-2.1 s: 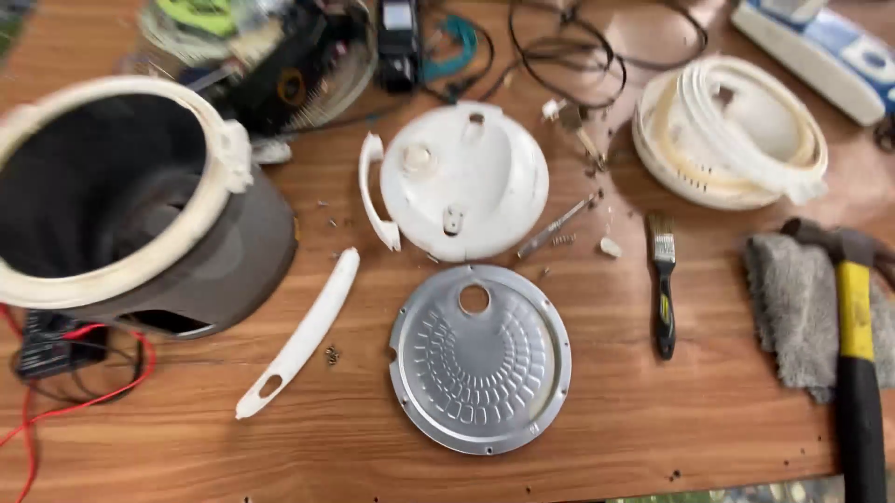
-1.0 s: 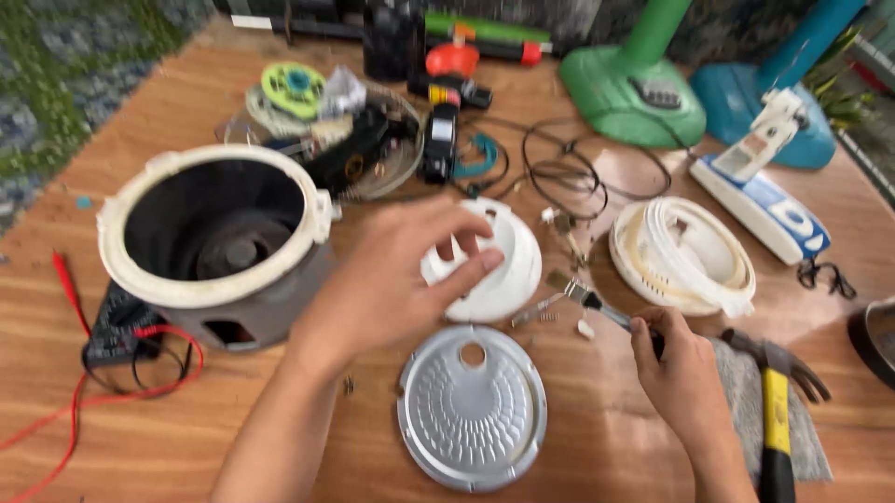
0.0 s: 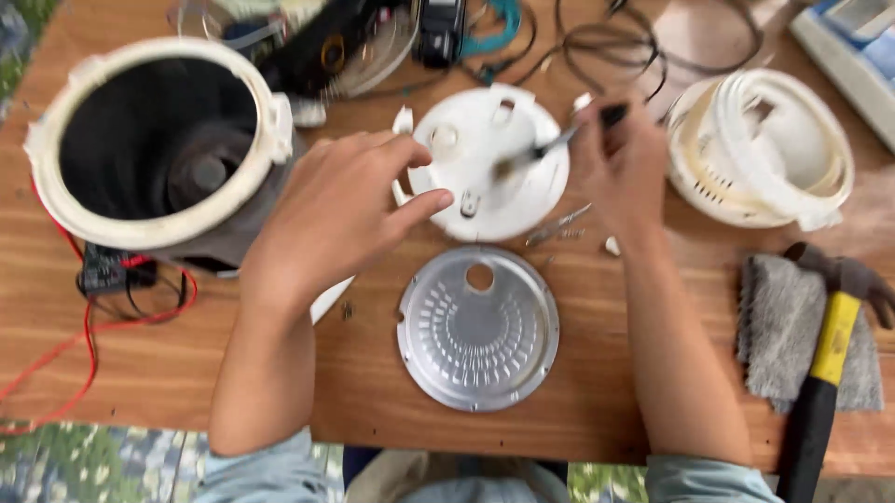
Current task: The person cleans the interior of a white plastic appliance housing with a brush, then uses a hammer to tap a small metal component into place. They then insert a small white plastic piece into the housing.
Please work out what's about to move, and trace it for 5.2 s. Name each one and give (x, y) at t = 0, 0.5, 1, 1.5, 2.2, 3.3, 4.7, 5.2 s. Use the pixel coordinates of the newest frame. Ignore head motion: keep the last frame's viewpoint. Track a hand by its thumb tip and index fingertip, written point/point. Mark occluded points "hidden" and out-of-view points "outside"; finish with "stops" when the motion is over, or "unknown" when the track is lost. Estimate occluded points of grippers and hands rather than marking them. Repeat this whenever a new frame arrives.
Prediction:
small paintbrush with dark handle: (557, 142) (562, 105) (539, 111) (508, 113) (606, 86) (661, 98) (655, 313) (627, 346)
claw hammer with yellow and black handle: (826, 372) (826, 372) (826, 372) (826, 372) (826, 372) (826, 372) (826, 372) (821, 401)
left hand: (448, 195)/(421, 171) (492, 267)/(461, 220) (490, 269)/(463, 222) (489, 266)/(464, 222) (468, 251)/(464, 214) (463, 254)/(464, 211) (490, 259)/(465, 205) (490, 251)/(461, 241)
right hand: (589, 110)/(581, 119) (590, 104)/(580, 101) (530, 112)/(524, 102) (543, 108)/(533, 98) (618, 95)/(607, 95) (675, 91)/(669, 104) (716, 321)/(700, 325) (779, 417)/(820, 454)

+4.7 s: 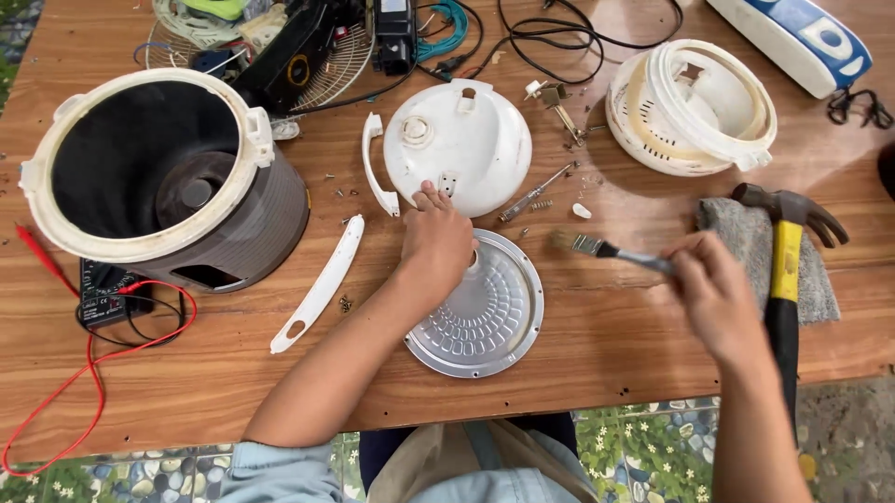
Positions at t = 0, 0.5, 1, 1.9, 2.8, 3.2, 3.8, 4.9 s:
small paintbrush with dark handle: (625, 256) (607, 292) stops
claw hammer with yellow and black handle: (783, 293) (778, 307) (794, 275) (577, 226) (560, 210) (572, 211) (586, 174) (498, 175)
left hand: (473, 240)/(442, 194) (472, 229)/(443, 226) (478, 241)/(460, 193) (463, 238)/(462, 198) stops
right hand: (676, 250)/(664, 257) (750, 334)/(791, 361) (712, 315)/(737, 286) (567, 267)/(561, 255) (560, 255)/(563, 250) (566, 253)/(563, 248) (579, 213)/(574, 203) (498, 214)/(496, 211)

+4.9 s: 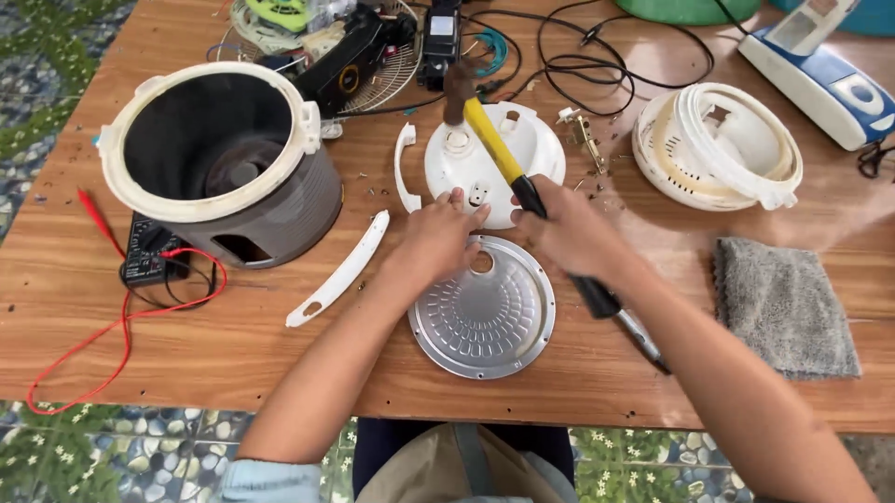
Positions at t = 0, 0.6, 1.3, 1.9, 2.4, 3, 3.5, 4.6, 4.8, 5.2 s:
claw hammer with yellow and black handle: (520, 184) (551, 246) (556, 211) (546, 217) (556, 213) (641, 221) (861, 306) (804, 190) stops
small clear-handled screwdriver: (553, 214) (553, 214) (553, 214) (553, 214) (553, 214) (553, 214) (553, 214) (553, 214) (542, 233) (546, 142)
left hand: (476, 247)/(488, 210) (449, 244)/(457, 210) (457, 236)/(458, 215) (456, 237)/(461, 202) (459, 236)/(462, 210) (456, 233)/(459, 207) (454, 231)/(454, 230) (488, 300)/(492, 266) (472, 347)/(480, 305) (463, 154)/(458, 143)
right hand: (517, 218)/(516, 216) (550, 279)/(552, 281) (544, 244)/(550, 240) (541, 244)/(543, 249) (551, 246)/(552, 253) (632, 250)/(616, 244) (837, 306)/(832, 307) (581, 252)/(557, 244) (560, 250)/(539, 246) (545, 143)/(560, 115)

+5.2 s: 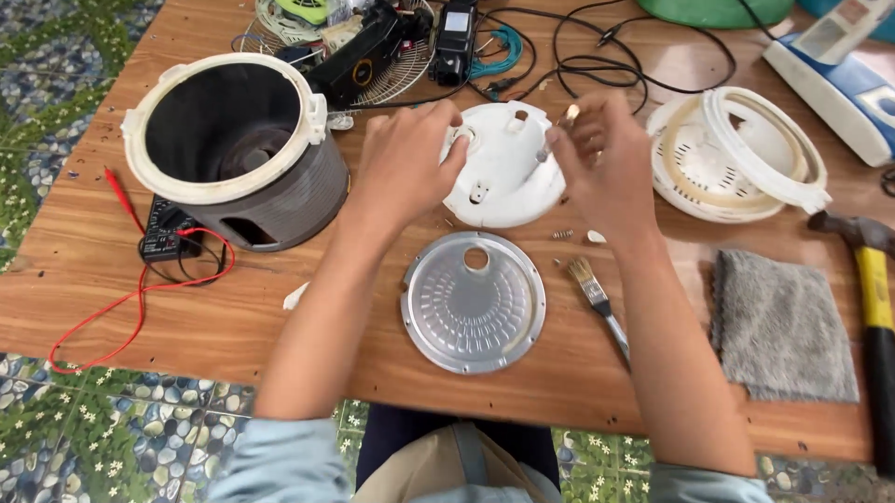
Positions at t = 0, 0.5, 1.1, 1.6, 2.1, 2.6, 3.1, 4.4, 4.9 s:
small clear-handled screwdriver: (551, 144) (504, 140) (493, 159) (495, 159) (496, 160) (496, 164) (502, 152) stops
left hand: (465, 149)/(462, 139) (467, 178)/(469, 181) (463, 176)/(468, 179) (469, 181)/(469, 181) (470, 180)/(467, 181) (471, 179)/(468, 181) stops
right hand: (546, 145)/(563, 119) (511, 117)/(516, 92) (496, 144)/(483, 124) (499, 138)/(496, 134) (497, 136)/(504, 138) (495, 154)/(505, 155) (501, 129)/(504, 125) (501, 142)/(515, 151) (501, 148)/(503, 130)

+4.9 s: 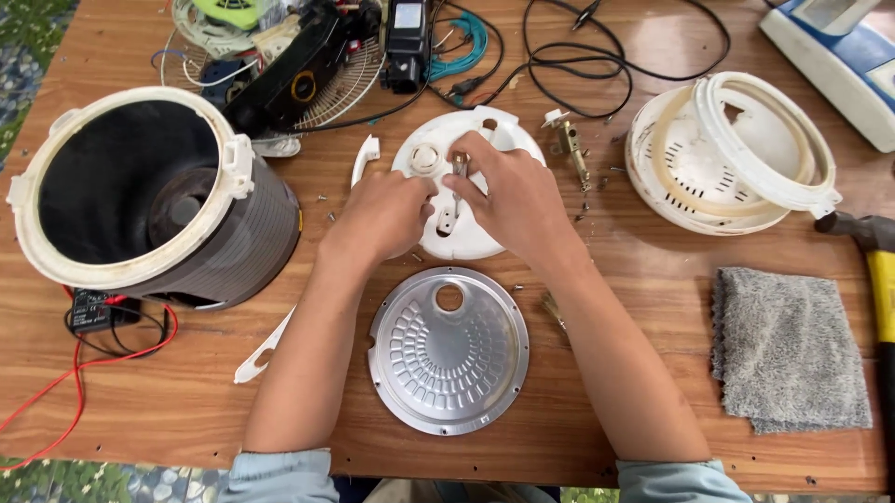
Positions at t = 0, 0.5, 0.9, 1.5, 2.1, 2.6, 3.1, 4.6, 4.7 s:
small clear-handled screwdriver: (459, 180) (461, 185) (456, 197) (447, 195) (455, 190) (458, 178) (461, 176) (462, 179) (459, 184)
right hand: (455, 183)/(454, 162) (448, 170)/(453, 159) (435, 182)/(442, 173) (433, 186)/(442, 175) (452, 175)/(443, 156) (455, 179)/(451, 152) (459, 177)/(453, 150) (458, 182)/(446, 156) (456, 183)/(444, 160)

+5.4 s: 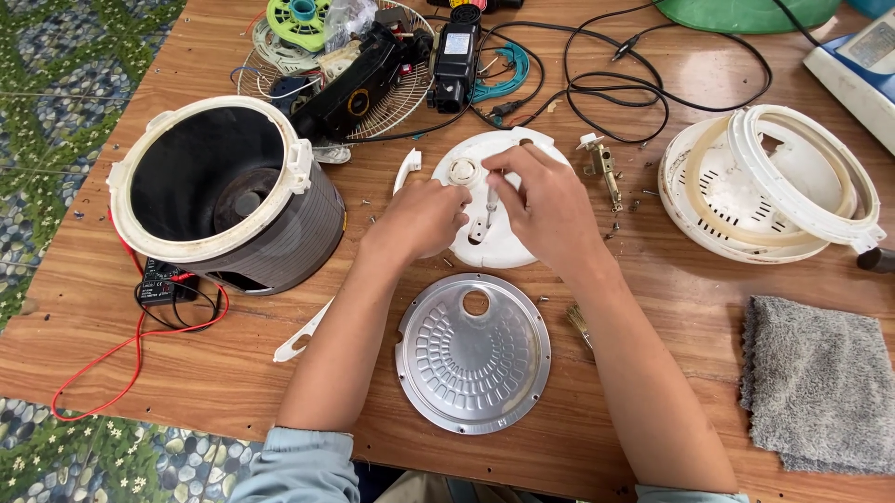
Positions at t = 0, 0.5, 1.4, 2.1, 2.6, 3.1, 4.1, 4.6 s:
left hand: (461, 215)/(461, 211) (462, 216)/(462, 212) (464, 221)/(464, 213) (477, 204)/(478, 184) (466, 188)/(471, 189) (460, 195)/(464, 195) (481, 189)/(477, 197) (477, 192)/(476, 195)
right hand: (495, 181)/(491, 176) (483, 196)/(496, 189) (494, 193)/(485, 176) (492, 193)/(501, 174) (491, 195)/(490, 181) (485, 202)/(491, 191) (503, 209)/(502, 206) (500, 210)/(496, 199)

